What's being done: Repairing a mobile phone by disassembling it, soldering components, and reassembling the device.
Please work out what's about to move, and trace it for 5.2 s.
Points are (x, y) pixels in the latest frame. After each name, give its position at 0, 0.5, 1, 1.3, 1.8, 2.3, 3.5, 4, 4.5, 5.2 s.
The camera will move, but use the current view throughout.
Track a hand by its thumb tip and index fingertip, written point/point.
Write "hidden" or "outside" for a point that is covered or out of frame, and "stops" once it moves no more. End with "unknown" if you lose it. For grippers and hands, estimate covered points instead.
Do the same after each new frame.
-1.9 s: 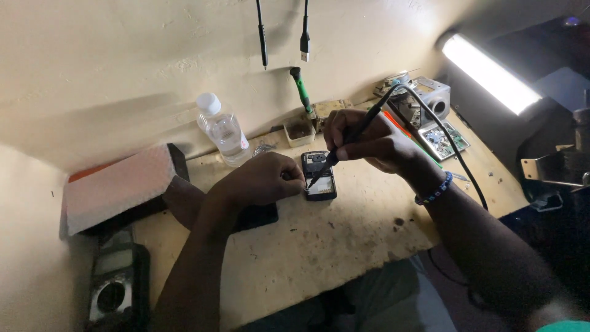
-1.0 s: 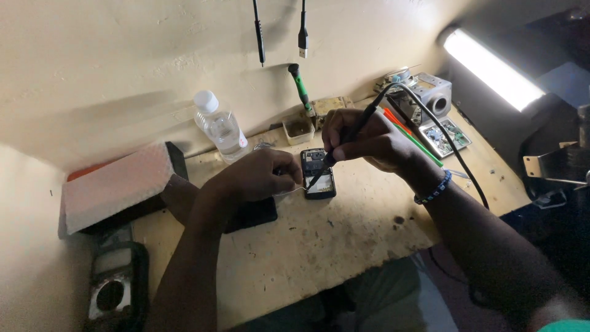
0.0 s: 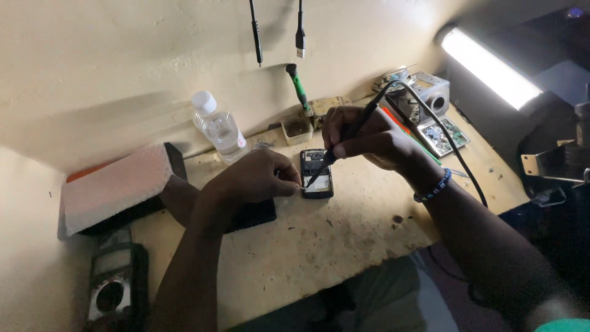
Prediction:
black soldering iron: (351, 130) (352, 134) (352, 135) (352, 134) (364, 110) (365, 111) (358, 129) stops
right hand: (334, 154)/(333, 144) (333, 160)/(331, 148) (334, 164)/(332, 151) (334, 163)/(334, 151) (350, 123)/(348, 112) (350, 122)/(351, 114) (343, 157)/(338, 146) (347, 160)/(341, 149) stops

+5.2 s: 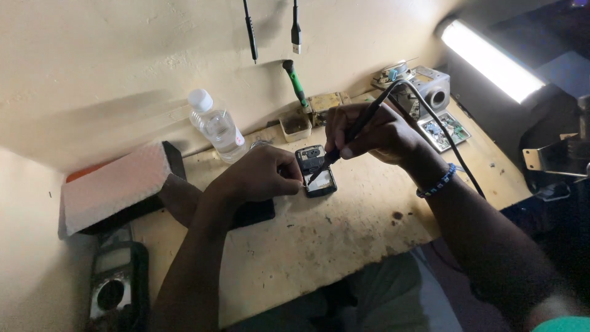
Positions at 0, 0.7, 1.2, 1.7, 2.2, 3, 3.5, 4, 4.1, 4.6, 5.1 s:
black soldering iron: (354, 128) (358, 122) (362, 118) (357, 125) (357, 124) (353, 128) (350, 130) (351, 132) (351, 133) (352, 134) (359, 125)
right hand: (340, 159)/(337, 147) (346, 150)/(343, 139) (349, 144)/(348, 132) (347, 153)/(342, 141) (344, 153)/(341, 141) (341, 156)/(337, 144) (339, 158)/(336, 146) (339, 161)/(337, 149) (339, 162)/(336, 152) (340, 163)/(337, 153) (346, 153)/(345, 142)

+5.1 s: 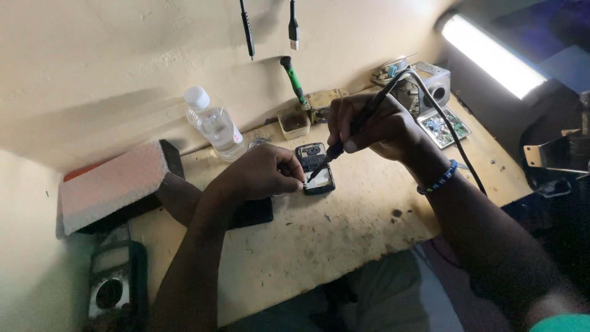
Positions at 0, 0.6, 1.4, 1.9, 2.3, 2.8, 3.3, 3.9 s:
black soldering iron: (358, 122) (354, 125) (395, 79) (518, 88) (488, 97) (470, 94) (456, 104) (456, 104)
left hand: (300, 188)/(303, 182) (301, 188)/(303, 183) (313, 178)/(310, 177) (364, 149)/(361, 148) (406, 134)/(412, 134) (402, 135)/(410, 135) (390, 120)/(396, 120) (291, 183)/(295, 158)
right hand: (345, 151)/(343, 140) (341, 154)/(341, 143) (387, 75)/(387, 69) (510, 69)/(528, 78) (485, 82)/(498, 85) (476, 80)/(471, 85) (415, 118)/(430, 111) (316, 165)/(328, 141)

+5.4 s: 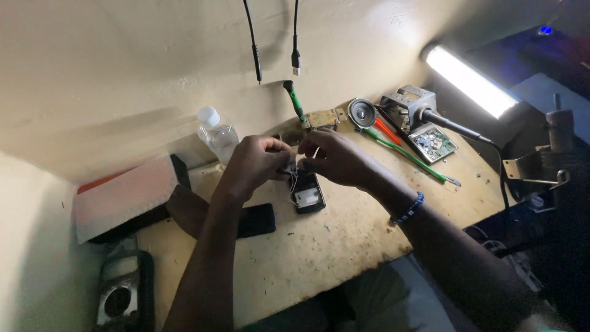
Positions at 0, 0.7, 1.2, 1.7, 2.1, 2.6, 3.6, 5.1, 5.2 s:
black keypad mobile phone: (306, 189) (303, 189) (301, 182) (309, 161) (300, 151) (296, 146) stops
small phone battery with wires: (292, 165) (317, 179) (318, 165) (319, 149) (314, 143) (322, 144) (308, 150) stops
left hand: (294, 154)/(293, 152) (297, 181)/(291, 168) (290, 171)/(290, 178) (306, 122)/(313, 158) (296, 121)/(300, 137) (295, 126)/(296, 140) (286, 122)/(300, 135) stops
right hand: (298, 164)/(303, 152) (309, 173)/(314, 167) (289, 203)/(306, 171) (300, 163)/(312, 145) (318, 149)/(300, 127) (328, 144)/(319, 134) (316, 150)/(315, 141) stops

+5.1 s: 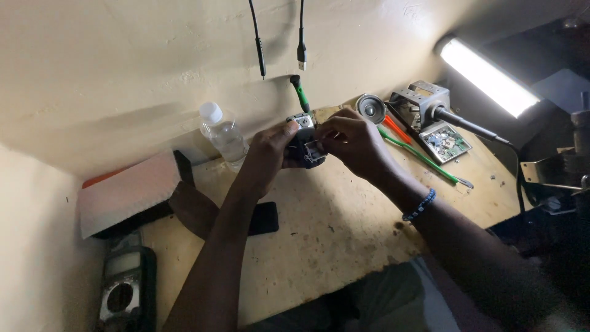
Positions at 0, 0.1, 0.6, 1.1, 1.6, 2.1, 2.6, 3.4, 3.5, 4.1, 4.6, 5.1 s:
black keypad mobile phone: (306, 140) (306, 140) (306, 139) (307, 135) (307, 125) (306, 122) (303, 121) stops
left hand: (297, 118)/(308, 128) (298, 119)/(307, 130) (302, 119)/(311, 131) (311, 130)/(297, 122) (310, 133)/(305, 138) (302, 136)/(301, 131) (292, 135)/(296, 128) (286, 127)/(291, 126) (289, 127)/(293, 125) stops
right hand: (324, 142)/(319, 134) (321, 145)/(320, 138) (315, 147)/(321, 136) (307, 163)/(315, 137) (319, 135)/(310, 127) (313, 130)/(304, 120) (310, 130)/(299, 120) stops

